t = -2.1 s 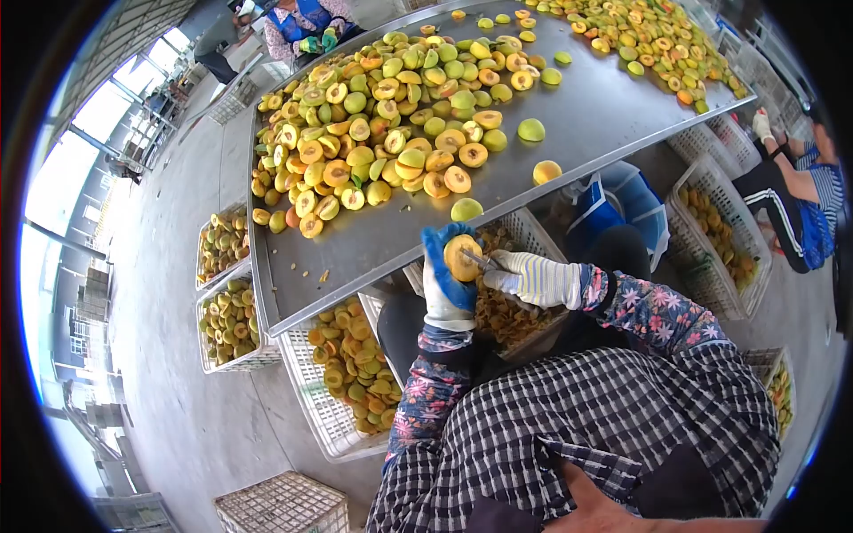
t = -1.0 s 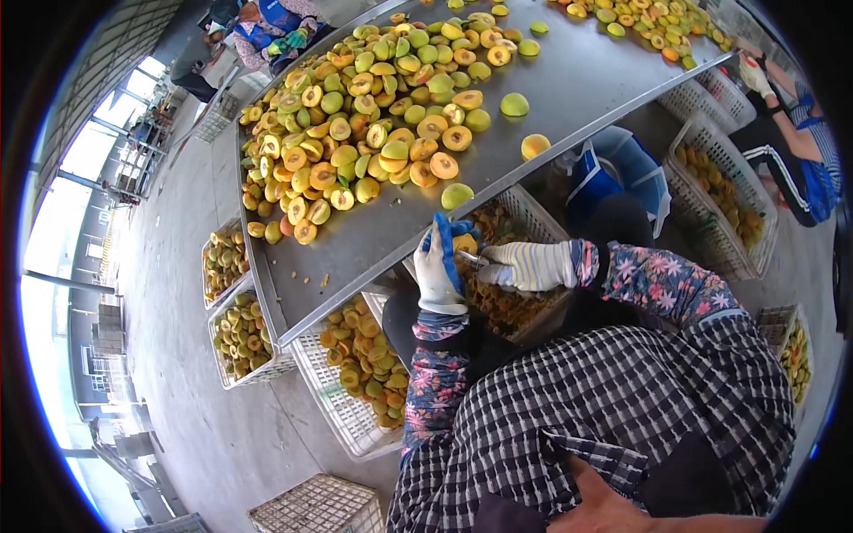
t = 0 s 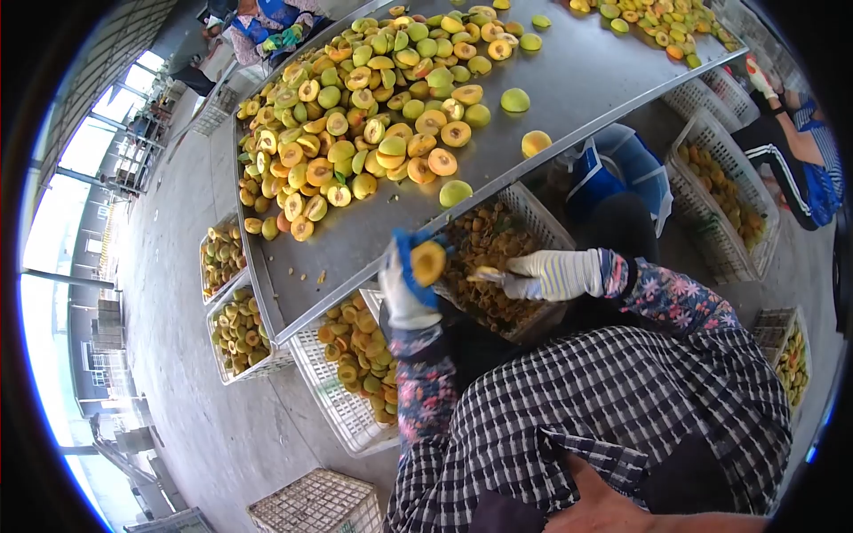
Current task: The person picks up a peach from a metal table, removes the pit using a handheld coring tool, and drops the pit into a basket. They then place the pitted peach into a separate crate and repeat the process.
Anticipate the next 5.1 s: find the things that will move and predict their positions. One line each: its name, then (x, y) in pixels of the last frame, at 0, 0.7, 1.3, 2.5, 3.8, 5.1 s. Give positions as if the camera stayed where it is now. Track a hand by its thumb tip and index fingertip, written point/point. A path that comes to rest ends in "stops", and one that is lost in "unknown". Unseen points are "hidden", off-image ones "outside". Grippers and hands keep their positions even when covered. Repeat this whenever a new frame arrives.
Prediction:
metal coring tool: (490, 274) (525, 256) (488, 219) (472, 250) (465, 253) (464, 262)
green-yellow peach half: (456, 193) (447, 177) (438, 218) (454, 245) stops
left hand: (397, 241)/(412, 237) (469, 185)/(442, 178) (406, 202)/(440, 184) (422, 225)/(454, 221) (398, 224)/(437, 218) (409, 213)/(437, 220)
right hand: (507, 292)/(506, 287) (542, 276)/(538, 249) (507, 241)/(506, 223) (485, 258)/(490, 260) (473, 278)/(467, 268) (476, 280)/(477, 285)

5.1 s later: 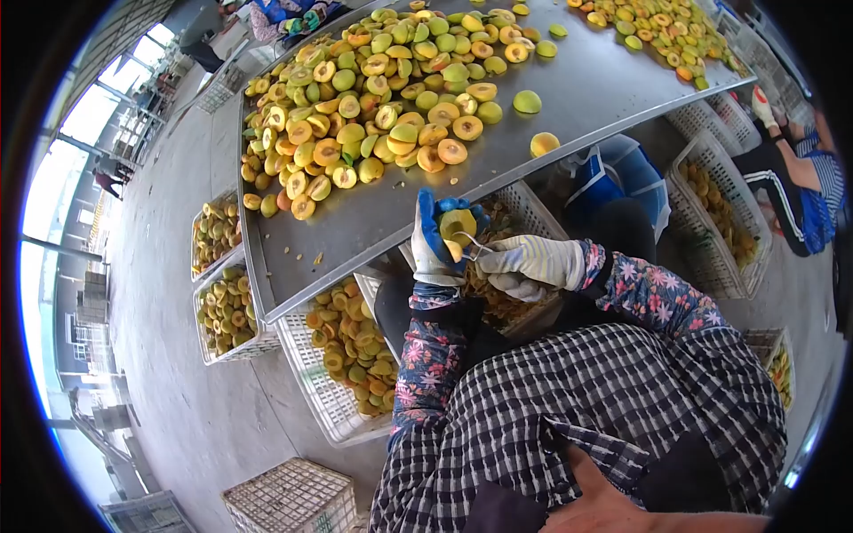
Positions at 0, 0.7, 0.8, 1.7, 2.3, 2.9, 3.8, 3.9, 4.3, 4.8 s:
metal coring tool: (475, 247) (516, 243) (515, 245) (470, 206) (478, 222) (478, 232) (524, 249) (519, 247) (528, 250) (519, 223)
orange peach half: (431, 159) (431, 159) (431, 159) (447, 203) (457, 209) (463, 220) hidden hidden hidden hidden
orange peach half: (452, 151) (452, 151) (452, 151) (452, 151) (452, 151) (452, 151) (452, 151) (452, 151) (460, 164) (449, 195)
left hand: (420, 196)/(448, 205) (387, 198)/(371, 190) (417, 161)/(401, 158) (398, 188)/(432, 171) (409, 187)/(455, 178) (421, 184)/(466, 191) (356, 258)/(352, 254) (377, 219)/(372, 211) (471, 161)/(446, 150) (441, 184)/(452, 171)
right hand: (485, 265)/(485, 270) (535, 261)/(519, 229) (535, 262)/(520, 230) (488, 231)/(488, 206) (482, 248)/(480, 228) (489, 236)/(488, 261) (536, 271)/(543, 258) (532, 269)/(539, 257) (535, 264)/(532, 248) (523, 240)/(514, 227)

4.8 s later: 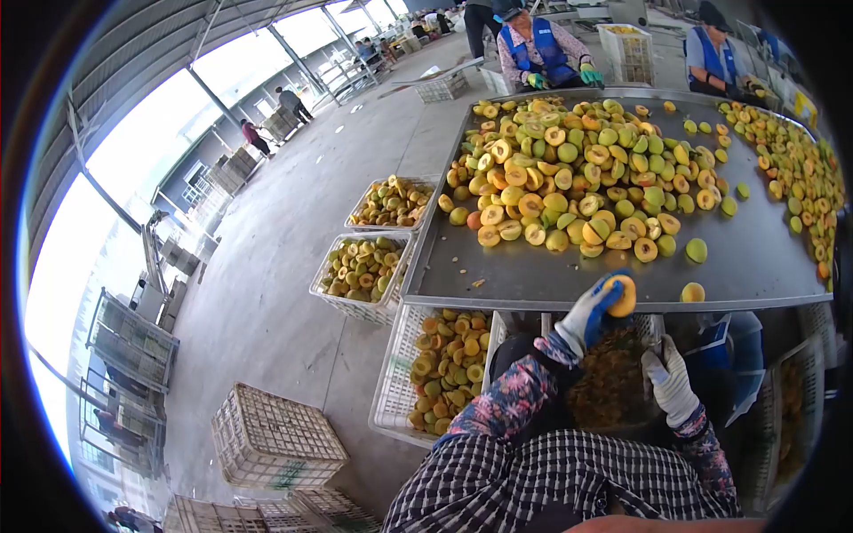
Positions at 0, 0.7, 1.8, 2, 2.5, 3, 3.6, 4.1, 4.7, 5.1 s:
metal coring tool: (650, 344) (626, 333) (619, 345) (614, 356) (616, 356) (607, 354) (624, 348) (620, 347) (615, 365) (616, 356)
orange peach half: (620, 296) (606, 322) (611, 328) (610, 334) (610, 333) (610, 336) (620, 334) (616, 332) (616, 338) (614, 343)
left hand: (616, 285)/(626, 280) (588, 300)/(607, 297) (603, 311)/(614, 306) (602, 307)/(614, 312) (597, 301)/(614, 314) (601, 300)/(613, 318) (604, 291)/(623, 314) (602, 291)/(617, 313) (603, 296)/(611, 314) (595, 303)/(616, 323)
right hand: (647, 357)/(645, 345) (625, 349)/(633, 339) (622, 360)/(624, 343) (620, 367)/(622, 349) (614, 365)/(612, 349) (603, 364)/(604, 359) (628, 356)/(628, 356) (617, 359)/(606, 366) (611, 372)/(612, 364) (612, 371)/(608, 367)

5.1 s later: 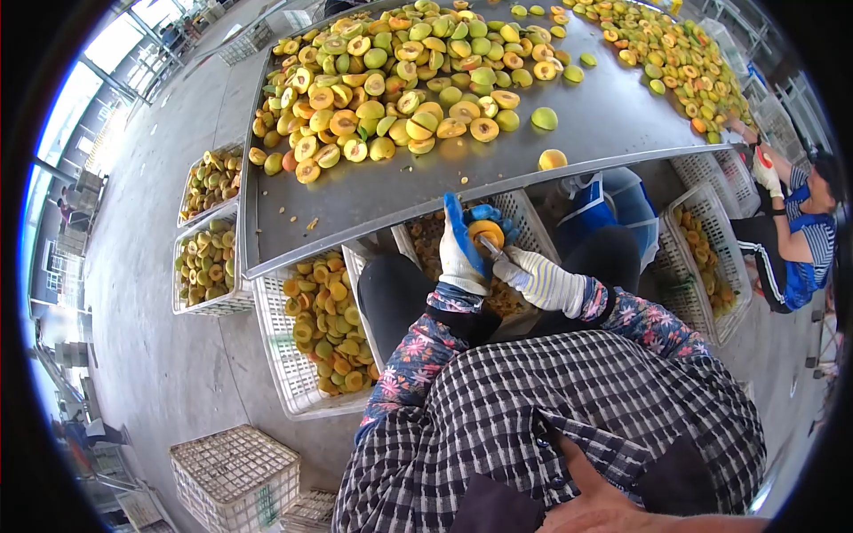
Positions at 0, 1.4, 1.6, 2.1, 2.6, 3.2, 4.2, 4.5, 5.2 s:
metal coring tool: (494, 251) (545, 186) (540, 152) (596, 129) (609, 141) (595, 130) (597, 135) (596, 137) (588, 133)
pile of peach halves: (393, 83) (393, 83) (393, 83) (386, 78) (400, 82) (390, 92) (420, 113) (415, 116) (422, 107)
left hand: (447, 200)/(481, 215) (304, 264)/(305, 257) (313, 191)/(314, 189) (325, 88)/(299, 95) (334, 70)/(312, 77) (368, 96)/(354, 98) (383, 29)/(369, 32) (386, 51)/(377, 57) (450, 72)/(457, 49)
right hand: (495, 269)/(490, 265) (550, 209)/(541, 186) (550, 177)/(540, 165) (592, 133)/(591, 126) (606, 157)/(607, 149) (594, 141)/(595, 131) (595, 151)/(599, 129) (593, 158)/(596, 132) (584, 143)/(582, 135)

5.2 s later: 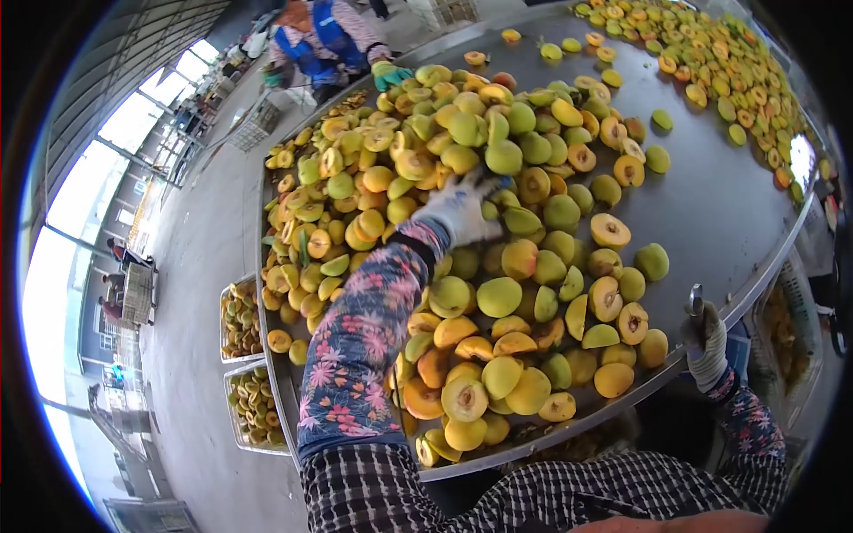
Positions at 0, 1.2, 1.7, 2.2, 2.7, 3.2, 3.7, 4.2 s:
metal coring tool: (696, 306) (681, 287) (681, 343) (684, 374) (692, 354) (683, 373) (661, 510) outside
pale yellow peach: hidden hidden hidden hidden hidden hidden (315, 406) outside
pile of peach halves: (467, 247) (464, 280) (419, 294) (395, 278) (417, 261) (404, 279) (427, 267) (427, 267)
left hand: (498, 230)/(501, 178) (439, 287)/(435, 262) (376, 420)/(370, 382) (276, 333)/(259, 326) (285, 261)/(271, 265) (342, 324)/(326, 306) (308, 402)/(294, 382) outside
right hand: (689, 323)/(688, 310) (680, 313)/(680, 297) (675, 375)/(673, 363) (676, 398)/(680, 396) (686, 371)/(689, 371) (674, 395)/(677, 393) (648, 531)/(652, 517) outside

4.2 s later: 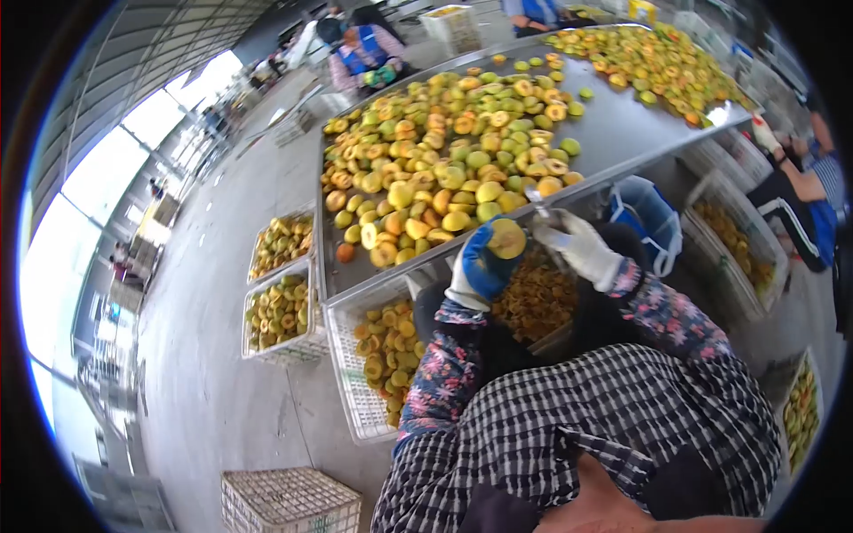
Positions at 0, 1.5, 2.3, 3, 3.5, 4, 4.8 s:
metal coring tool: (541, 209) (537, 161) (538, 159) (537, 157) (533, 161) (544, 163) (543, 164)
pale yellow peach: (505, 239) (534, 175) (530, 172) (531, 172) (524, 177) (534, 181) (532, 181)
yellow-orange peach: hidden (345, 157) (341, 263) stops
left hand: (484, 231)/(500, 219) (338, 162)/(343, 162) (345, 254)/(331, 262) (350, 243)/(336, 241) (399, 229)/(390, 224) (456, 184)/(442, 162) (416, 182)/(423, 157)
right hand: (538, 231)/(536, 226) (536, 172)/(535, 175) (534, 169)/(533, 171) (535, 170)/(534, 171) (529, 174)/(528, 176) (538, 180)/(536, 182) (537, 179)/(535, 180)

